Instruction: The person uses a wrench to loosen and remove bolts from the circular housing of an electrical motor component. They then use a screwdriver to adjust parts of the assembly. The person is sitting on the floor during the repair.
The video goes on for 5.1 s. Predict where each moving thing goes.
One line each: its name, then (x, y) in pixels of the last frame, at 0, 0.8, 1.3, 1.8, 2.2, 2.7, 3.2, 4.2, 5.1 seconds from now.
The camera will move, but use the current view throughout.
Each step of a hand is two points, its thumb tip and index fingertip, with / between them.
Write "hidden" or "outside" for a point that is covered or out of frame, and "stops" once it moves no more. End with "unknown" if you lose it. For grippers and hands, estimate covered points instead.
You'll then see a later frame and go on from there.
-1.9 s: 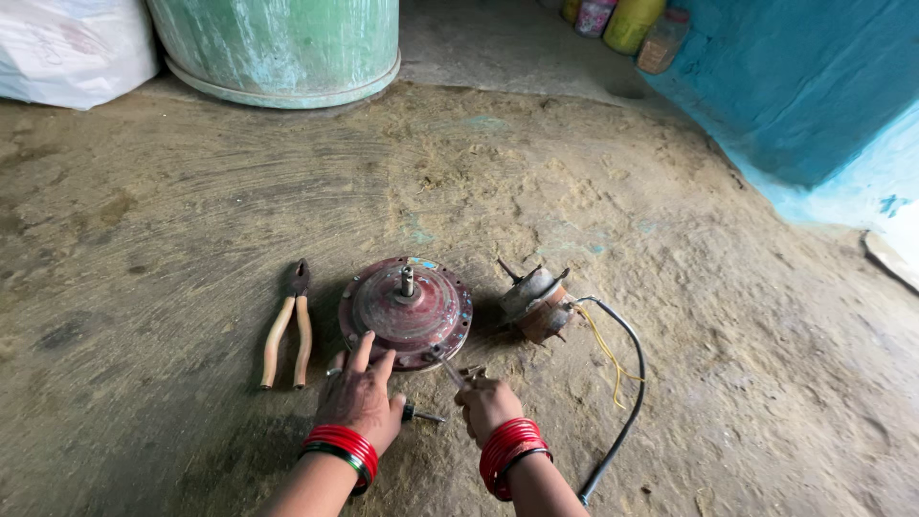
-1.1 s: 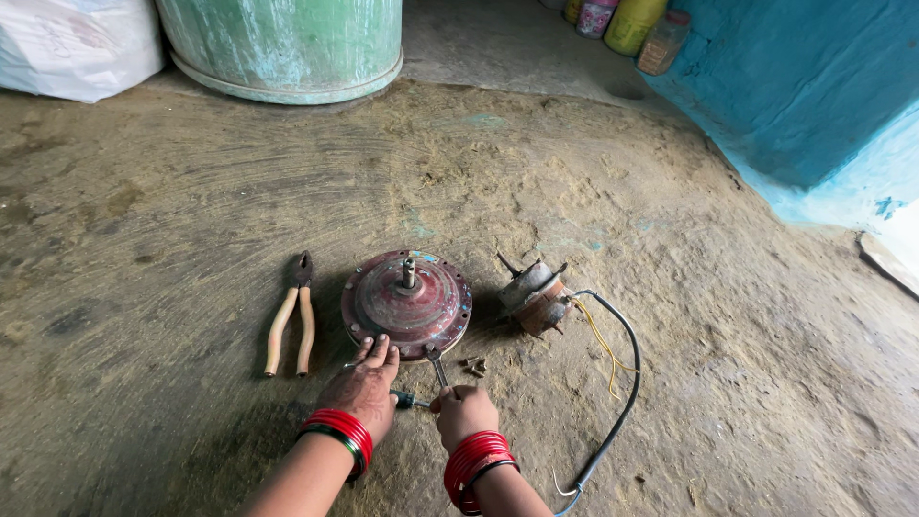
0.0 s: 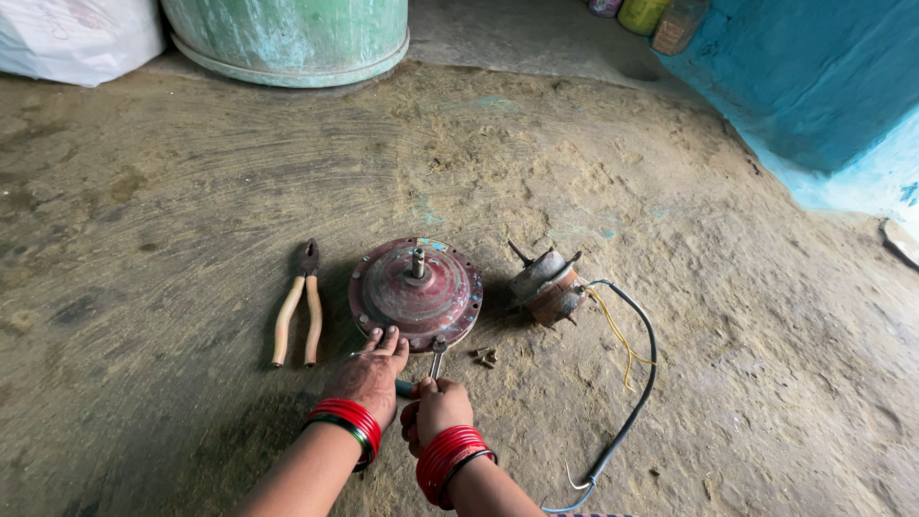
small metal open-ended wrench: (432, 376) (470, 357) (470, 360) (476, 338) (465, 316) (459, 381) (433, 373) (465, 358) (466, 313)
left hand: (382, 373)/(404, 336) (421, 335)/(412, 296) (436, 351)/(377, 255) (423, 360)/(383, 256) stops
right hand: (427, 377)/(413, 392) (466, 362)/(464, 375) (458, 371)/(462, 395) (489, 346)/(497, 359) (490, 320)/(479, 332) (456, 384)/(449, 396) (429, 372)/(419, 381) (467, 367)/(459, 389) (480, 307)/(478, 302)

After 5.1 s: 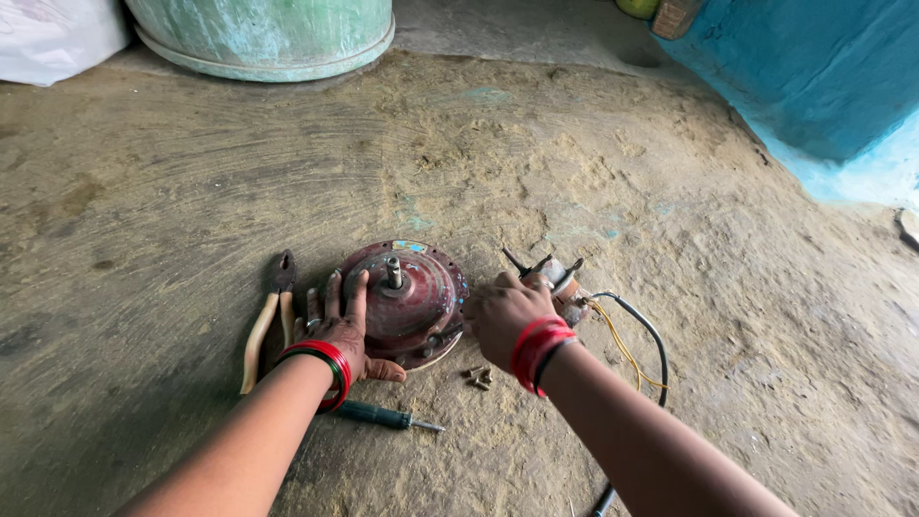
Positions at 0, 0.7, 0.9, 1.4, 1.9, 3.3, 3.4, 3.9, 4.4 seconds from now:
small metal open-ended wrench: (458, 329) (435, 415) (454, 390) (421, 399) (418, 396) (462, 344) (457, 333) (453, 318) (480, 365)
right hand: (473, 323)/(472, 316) (442, 420)/(438, 426) (447, 391)/(446, 397) (416, 394)/(412, 409) (412, 389)/(407, 397) (479, 364)/(487, 355) (476, 348)/(483, 333) (460, 327)/(472, 324) (481, 371)/(480, 385)

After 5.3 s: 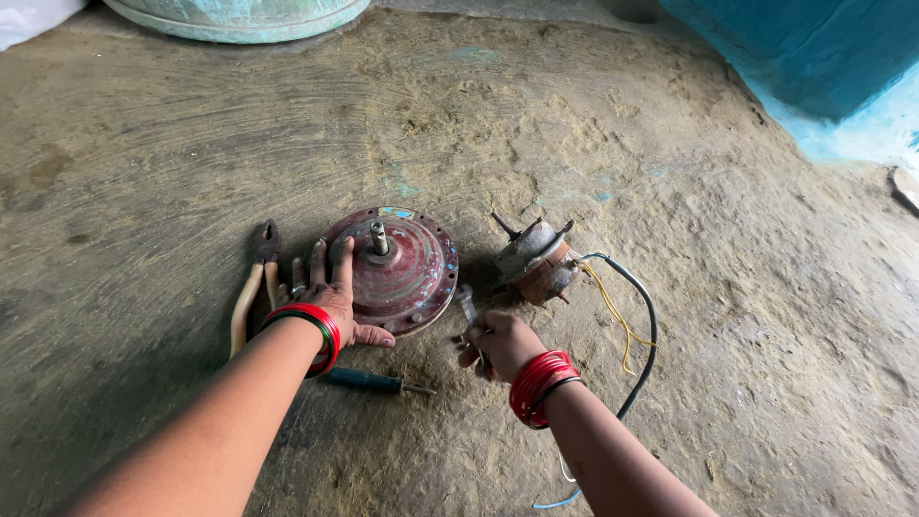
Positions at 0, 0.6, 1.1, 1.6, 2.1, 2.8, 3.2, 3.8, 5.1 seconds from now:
small metal open-ended wrench: (474, 323) (444, 345) (439, 350) (449, 318) (455, 330) (464, 349) (418, 373) (403, 366) (449, 321)
right hand: (473, 331)/(467, 344) (444, 350)/(444, 368) (435, 353)/(430, 369) (456, 328)/(460, 334) (406, 273)/(409, 259) (462, 354)/(457, 365) (412, 363)/(410, 372) (397, 361)/(394, 371) (456, 337)/(457, 341)

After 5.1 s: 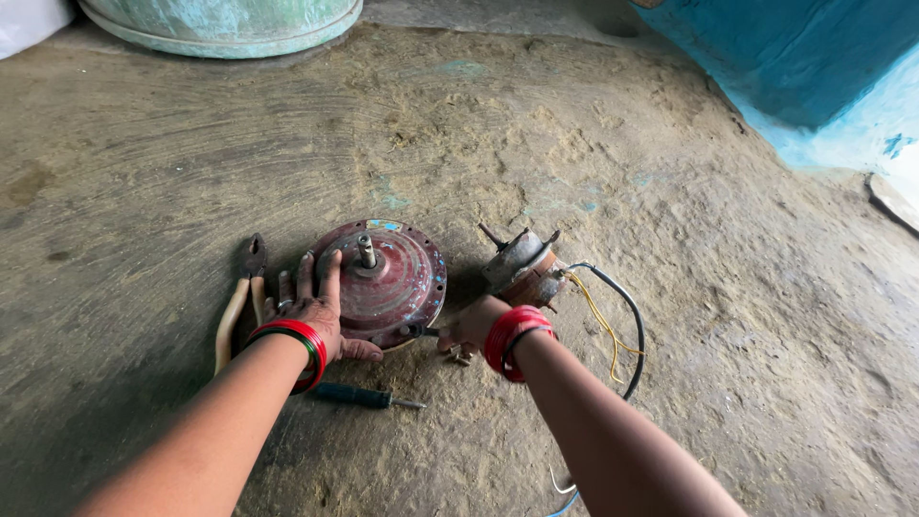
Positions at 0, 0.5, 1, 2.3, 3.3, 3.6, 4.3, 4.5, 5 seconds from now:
small metal open-ended wrench: (438, 332) (424, 312) (445, 381) (427, 348) (415, 309) (439, 336) (419, 384) (407, 376) (418, 367)
right hand: (446, 347)/(446, 351) (437, 315)/(444, 302) (439, 370)/(435, 378) (421, 352)/(419, 369) (420, 295)/(418, 293) (445, 337)/(446, 339) (416, 375)/(415, 382) (405, 371)/(405, 374) (412, 363)/(408, 377)

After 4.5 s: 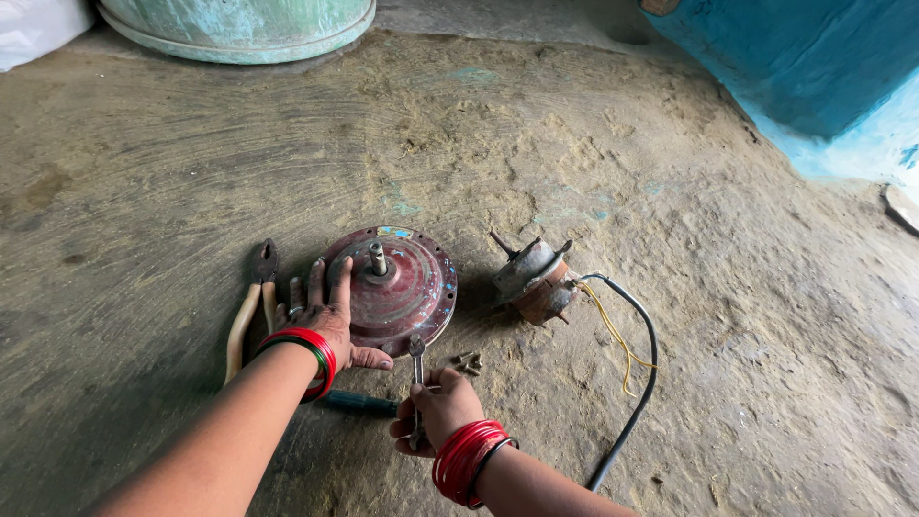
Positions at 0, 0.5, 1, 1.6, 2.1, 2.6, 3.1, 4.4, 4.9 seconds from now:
small metal open-ended wrench: (418, 388) (430, 379) (447, 345) (443, 319) (452, 390) (406, 395) (419, 389) (442, 334) (441, 376)
right hand: (416, 382)/(416, 386) (424, 375)/(420, 389) (456, 356)/(457, 364) (456, 322)/(458, 329) (444, 368)/(435, 382) (403, 374)/(400, 385) (413, 372)/(409, 387) (449, 342)/(449, 346) (438, 369)/(430, 385)

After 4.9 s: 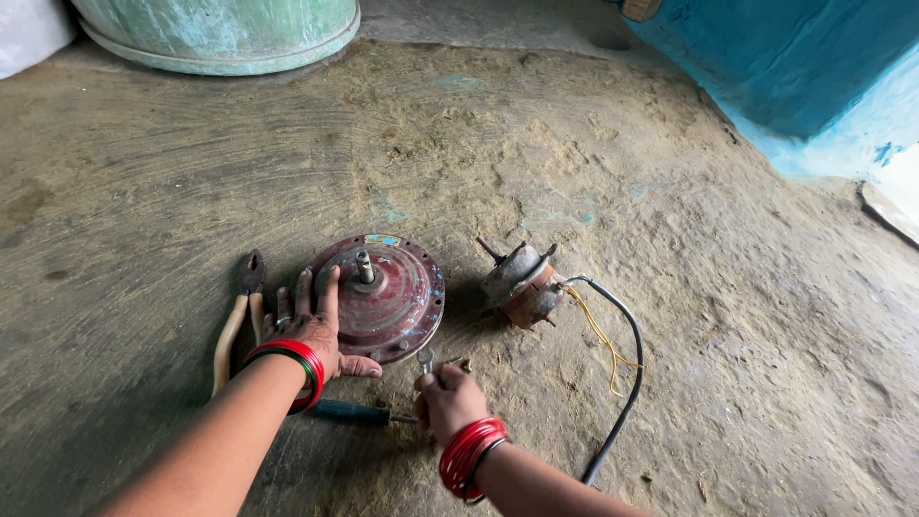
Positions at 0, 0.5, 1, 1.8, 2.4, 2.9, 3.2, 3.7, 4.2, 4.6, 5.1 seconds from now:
small metal open-ended wrench: (428, 382) (395, 393) (391, 403) (429, 361) (424, 340) (433, 376) (407, 408) (392, 404) (392, 402) (394, 400) (402, 387)
right hand: (425, 375)/(418, 391) (397, 364)/(386, 379) (392, 374)/(382, 391) (423, 359)/(427, 379) (432, 343)/(440, 348) (435, 378)/(431, 392) (402, 379)/(398, 396) (391, 373)/(384, 389) (391, 370)/(384, 389) (398, 368)/(386, 384) (399, 366)/(392, 384)

